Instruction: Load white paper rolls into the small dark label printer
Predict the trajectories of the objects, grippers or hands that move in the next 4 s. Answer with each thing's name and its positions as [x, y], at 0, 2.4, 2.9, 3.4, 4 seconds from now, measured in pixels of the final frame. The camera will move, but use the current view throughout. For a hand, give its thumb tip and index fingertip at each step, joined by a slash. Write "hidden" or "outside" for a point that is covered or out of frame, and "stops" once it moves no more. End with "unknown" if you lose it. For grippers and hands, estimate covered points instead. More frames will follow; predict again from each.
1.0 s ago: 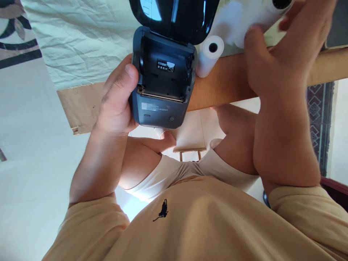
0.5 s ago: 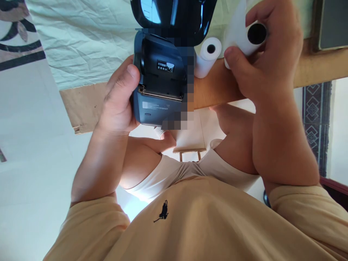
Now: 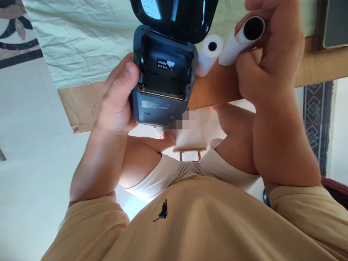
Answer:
small dark label printer: [164, 77] [159, 79] [161, 77] [156, 78] [152, 70]
thin white paper roll with wide black core: [243, 40] [162, 83] [162, 103] [157, 107] [157, 101]
left hand: [136, 62]/[162, 58] [144, 115]/[139, 36] [105, 66]/[104, 14] [132, 80]/[153, 66] [133, 78]/[142, 47]

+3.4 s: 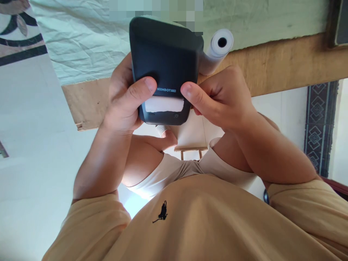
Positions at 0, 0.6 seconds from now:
small dark label printer: [165, 74] [162, 65]
left hand: [141, 74]/[162, 61] [144, 73]/[151, 42]
right hand: [179, 85]/[204, 114] [176, 75]/[206, 103]

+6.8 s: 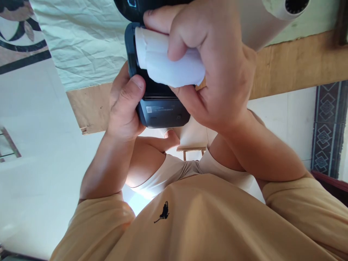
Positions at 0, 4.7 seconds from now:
small dark label printer: [159, 83] [173, 88]
left hand: [134, 74]/[158, 63] [139, 96]/[167, 74]

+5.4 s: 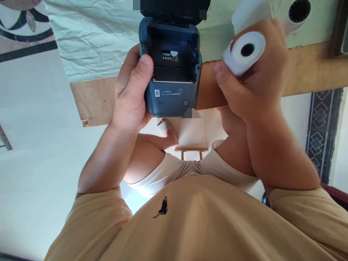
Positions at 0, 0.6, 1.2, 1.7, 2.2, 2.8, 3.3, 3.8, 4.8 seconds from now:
thin white paper roll with wide black core: [291, 17] [291, 17] [291, 17] [280, 27] [284, 37] [270, 46] [266, 47] [293, 41] [271, 45]
thick white paper roll with narrow core: [244, 54] [224, 57] stops
left hand: [139, 48]/[159, 48] [125, 46]/[160, 48] [138, 52]/[163, 51] [119, 48]/[164, 49] [120, 49]/[164, 51] [138, 53]/[166, 50] [138, 56]/[165, 52] [141, 58]/[164, 51] [142, 56]/[164, 51]
right hand: [215, 70]/[225, 56] [227, 75]/[235, 38] [225, 75]/[242, 28] [262, 61]/[278, 14] [268, 67]/outside [265, 64]/[300, 3] [264, 71]/[266, 47] [327, 30]/outside [266, 66]/[284, 8]

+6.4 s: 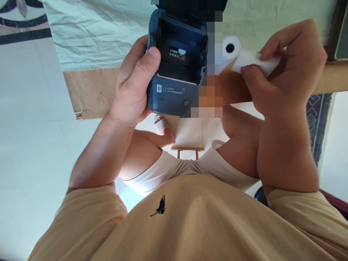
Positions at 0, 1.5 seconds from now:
thin white paper roll with wide black core: [258, 63] [183, 41]
left hand: [149, 47]/[169, 45] [161, 71]/[168, 44]
right hand: [245, 74]/[259, 67] [189, 43]/[176, 37]

